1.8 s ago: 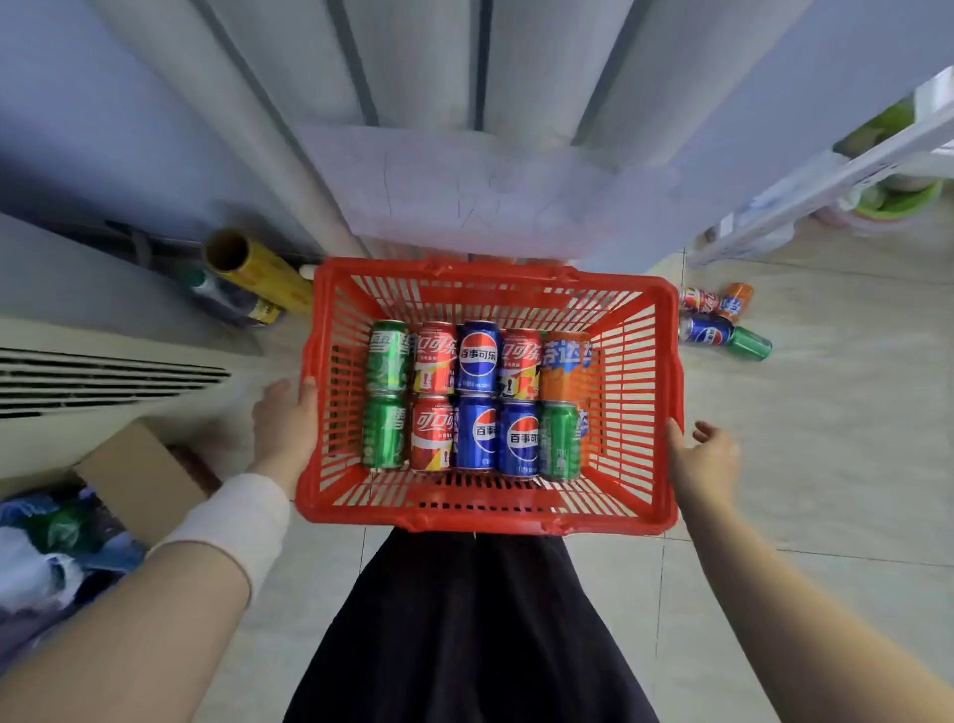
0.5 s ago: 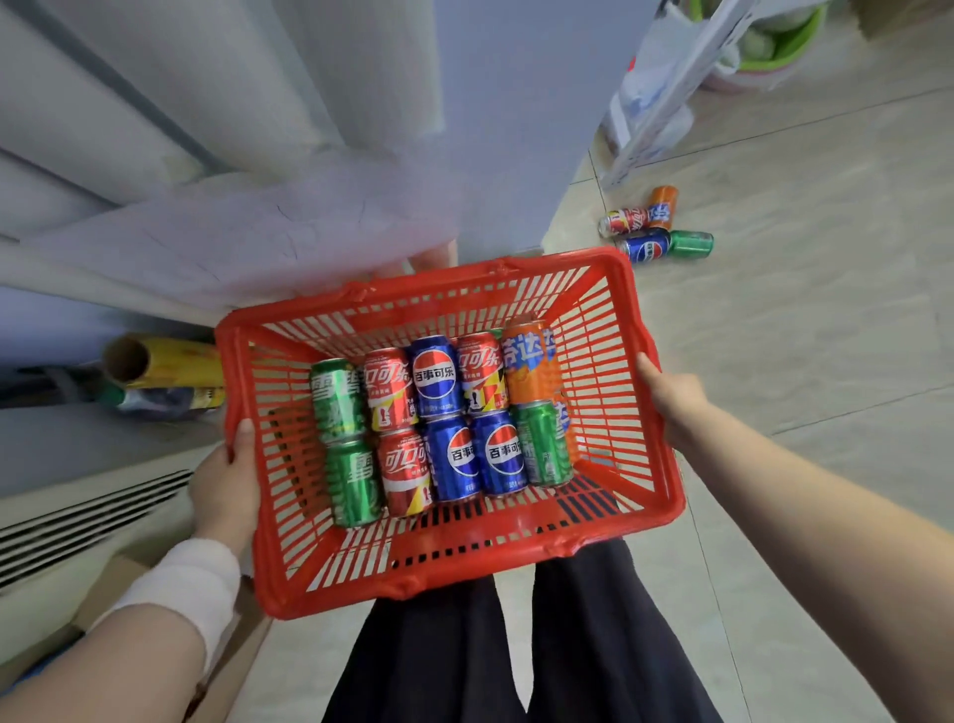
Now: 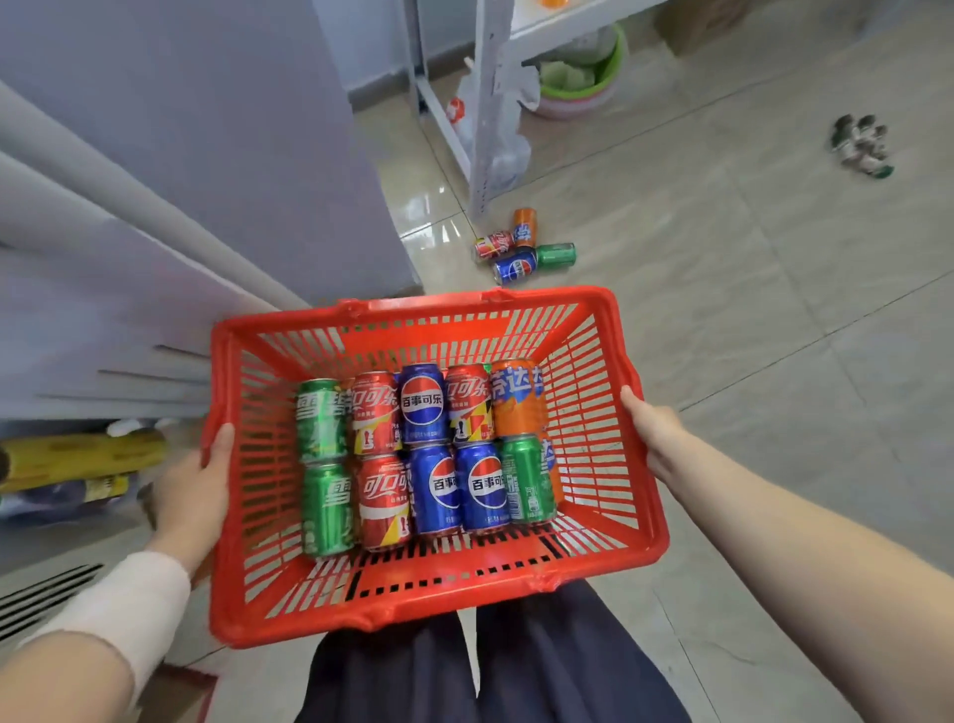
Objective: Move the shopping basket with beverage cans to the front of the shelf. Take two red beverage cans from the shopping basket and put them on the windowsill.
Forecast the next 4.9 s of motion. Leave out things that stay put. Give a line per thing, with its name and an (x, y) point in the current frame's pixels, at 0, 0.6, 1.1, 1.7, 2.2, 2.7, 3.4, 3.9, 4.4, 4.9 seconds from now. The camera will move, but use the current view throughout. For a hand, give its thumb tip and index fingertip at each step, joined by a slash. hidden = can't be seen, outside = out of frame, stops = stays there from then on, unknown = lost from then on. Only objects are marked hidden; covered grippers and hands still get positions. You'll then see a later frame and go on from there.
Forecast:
red plastic shopping basket: (435, 462) (684, 343) (785, 245) (828, 121) (811, 87) (735, 133) (678, 151) stops
red Coca-Cola can: (385, 502) (385, 502) (385, 502) (385, 502) (385, 502) (385, 502) (385, 502) (385, 502) (385, 502) (645, 192)
red Coca-Cola can: (376, 414) (376, 414) (376, 414) (376, 414) (376, 414) (376, 414) (376, 414) (376, 414) (376, 414) (623, 167)
left hand: (227, 419)/(241, 445) (542, 223)/(536, 261) (690, 105)/(665, 142) (719, 20)/(691, 67) (708, 21)/(685, 65) (647, 114)/(637, 146) (610, 140)/(600, 169) (612, 147)/(599, 168) (653, 185)/(634, 190) (657, 187)/(624, 192)
right hand: (615, 385)/(611, 412) (892, 336)/(841, 394) outside/(939, 311) outside outside (837, 51)/(837, 108) (754, 97)/(757, 115) (748, 95)/(770, 99) (629, 142)/(635, 141) (610, 159)/(616, 139)

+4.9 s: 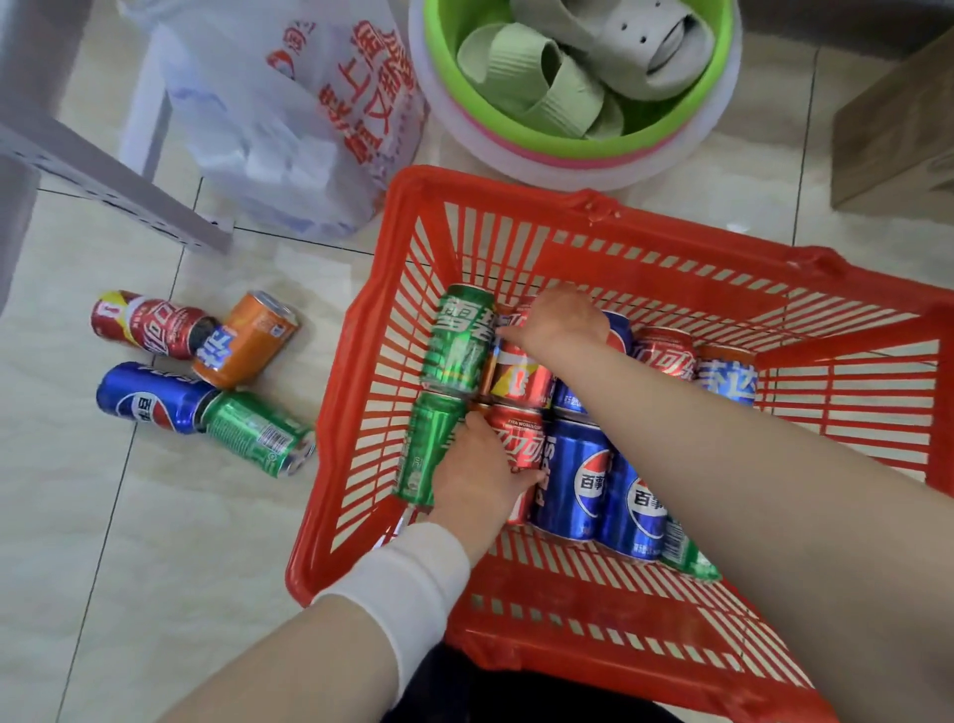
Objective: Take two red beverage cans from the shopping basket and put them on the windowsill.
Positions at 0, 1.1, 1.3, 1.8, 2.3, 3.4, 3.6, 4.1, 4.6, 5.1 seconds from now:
red Coca-Cola can: (514, 455) (466, 577) hidden hidden hidden hidden hidden hidden hidden hidden
red Coca-Cola can: (522, 361) (688, 429) (851, 537) hidden hidden hidden hidden hidden hidden hidden
left hand: (541, 466)/(478, 415) (555, 636)/(436, 485) unknown
right hand: (492, 326)/(557, 291) (825, 485)/(838, 390) unknown

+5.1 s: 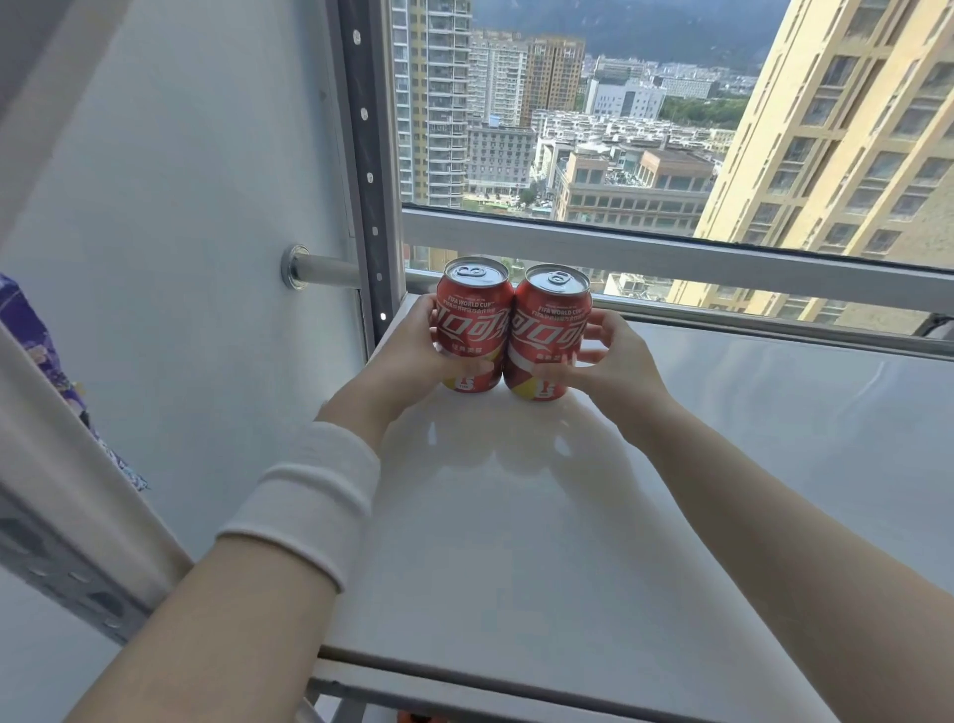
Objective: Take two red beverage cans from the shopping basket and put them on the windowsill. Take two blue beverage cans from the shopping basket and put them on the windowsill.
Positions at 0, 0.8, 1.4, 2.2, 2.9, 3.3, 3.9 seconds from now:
left hand: (492, 365)/(467, 301) (502, 409)/(425, 322) outside outside outside outside outside
right hand: (529, 364)/(567, 312) (583, 421)/(648, 352) outside outside outside outside outside

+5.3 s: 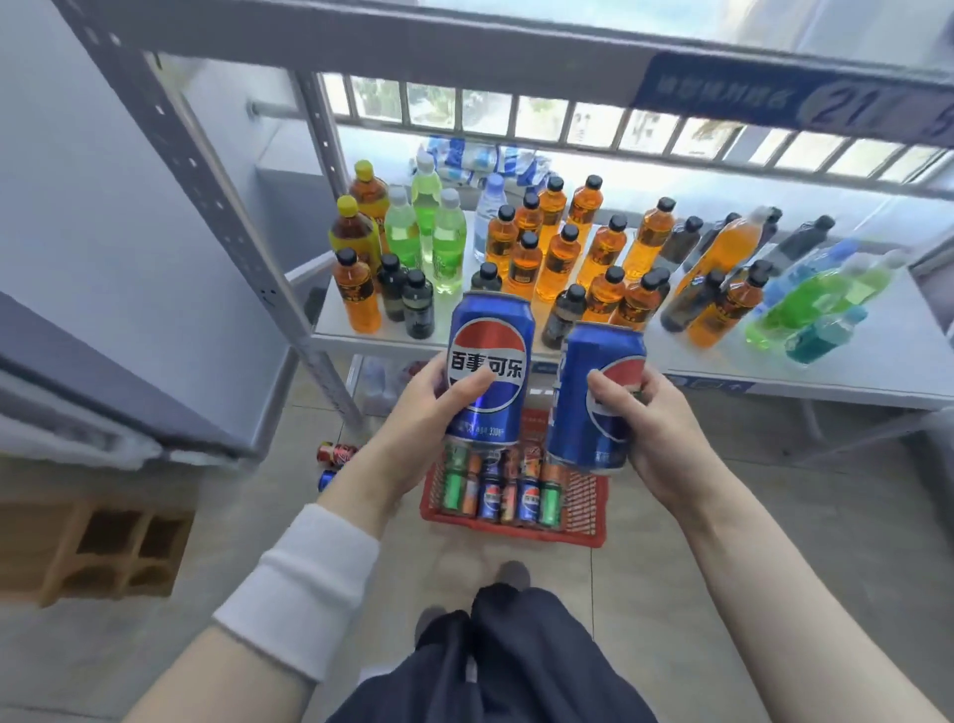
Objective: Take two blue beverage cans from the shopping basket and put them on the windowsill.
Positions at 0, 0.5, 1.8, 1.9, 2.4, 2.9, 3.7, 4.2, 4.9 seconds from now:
blue Pepsi can: (487, 368) outside outside outside outside outside stops
blue Pepsi can: (596, 397) (682, 10) outside outside outside outside outside outside outside
left hand: (495, 375)/(497, 361) (544, 26)/outside outside outside outside outside outside outside outside
right hand: (582, 376)/(582, 361) (656, 17)/outside outside outside outside outside outside outside outside

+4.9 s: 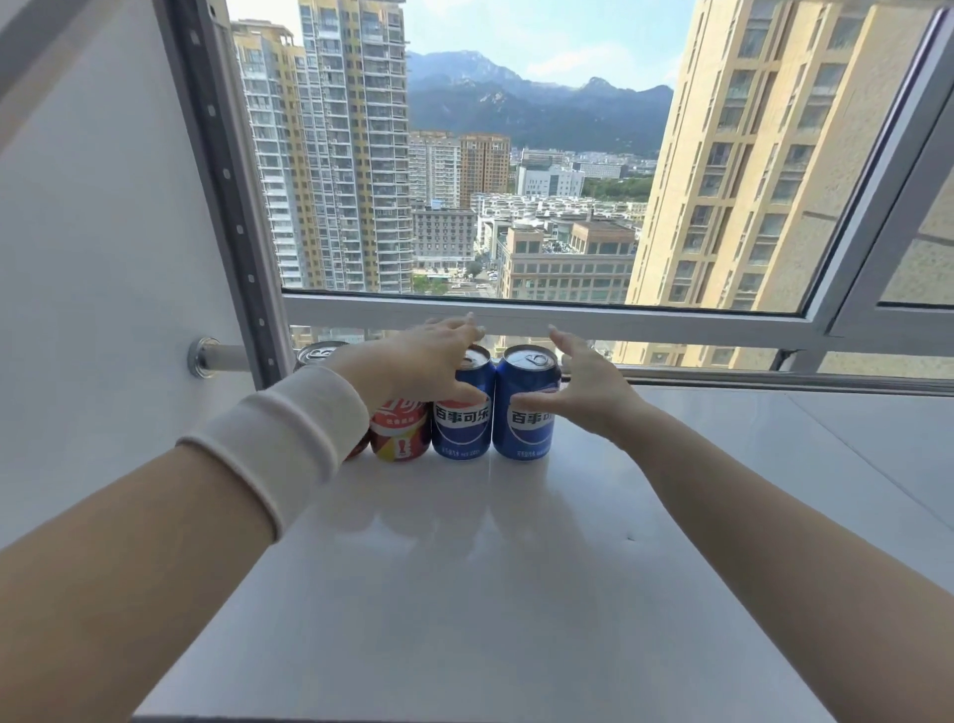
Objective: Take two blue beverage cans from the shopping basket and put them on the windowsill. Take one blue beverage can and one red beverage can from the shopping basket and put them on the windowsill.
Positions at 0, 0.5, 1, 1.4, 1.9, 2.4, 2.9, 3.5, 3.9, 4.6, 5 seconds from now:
left hand: (486, 393)/(485, 321) (619, 542)/(579, 433) outside outside outside outside outside outside outside outside outside
right hand: (511, 401)/(545, 325) (665, 611)/(692, 468) outside outside outside outside outside outside outside outside outside

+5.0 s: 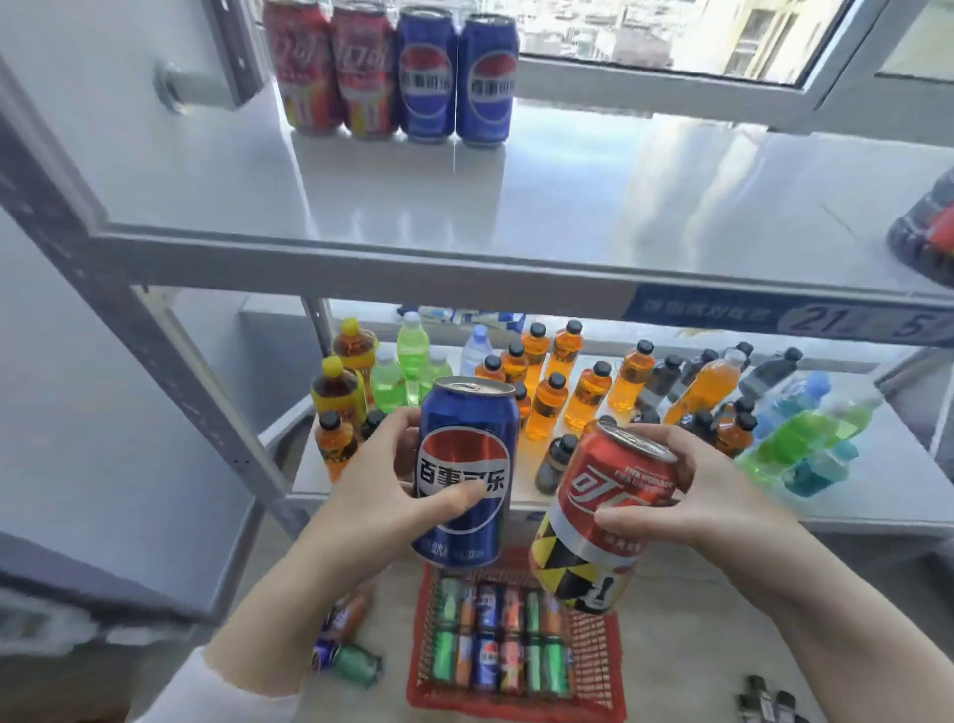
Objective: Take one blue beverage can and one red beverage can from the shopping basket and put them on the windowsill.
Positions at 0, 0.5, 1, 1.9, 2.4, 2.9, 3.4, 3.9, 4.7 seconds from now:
blue Pepsi can: (465, 473) (504, 223) (497, 143) (479, 114) (480, 115) (482, 116) (484, 110) (483, 123) (483, 123)
red Coca-Cola can with black and yellow pattern: (602, 516) (622, 225) (612, 120) (572, 87) (547, 83) (544, 88) (578, 57) outside (276, 82)
left hand: (488, 494)/(462, 420) (524, 226)/(491, 176) (515, 152)/(488, 108) (498, 125)/(470, 75) (496, 127)/(473, 73) (497, 128)/(474, 72) (495, 116)/(464, 58) (383, 15)/outside (308, 104)/(261, 52)
right hand: (601, 539)/(605, 434) (620, 226)/(620, 159) (600, 124)/(622, 57) (560, 97)/(578, 35) (545, 98)/(548, 37) (540, 100)/(548, 40) (565, 68)/(584, 14) outside outside

